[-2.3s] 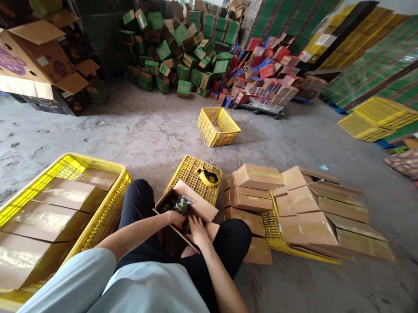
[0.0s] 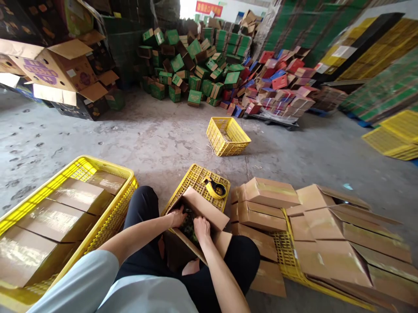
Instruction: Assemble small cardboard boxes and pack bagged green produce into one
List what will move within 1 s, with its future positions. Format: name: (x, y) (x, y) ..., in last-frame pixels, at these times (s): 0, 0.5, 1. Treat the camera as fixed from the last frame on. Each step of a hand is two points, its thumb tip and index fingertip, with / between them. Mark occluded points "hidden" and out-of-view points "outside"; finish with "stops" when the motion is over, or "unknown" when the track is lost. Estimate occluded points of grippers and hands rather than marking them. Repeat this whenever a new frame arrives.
right hand: (192, 224)/(194, 219) (195, 218)/(190, 211) (198, 231)/(196, 223)

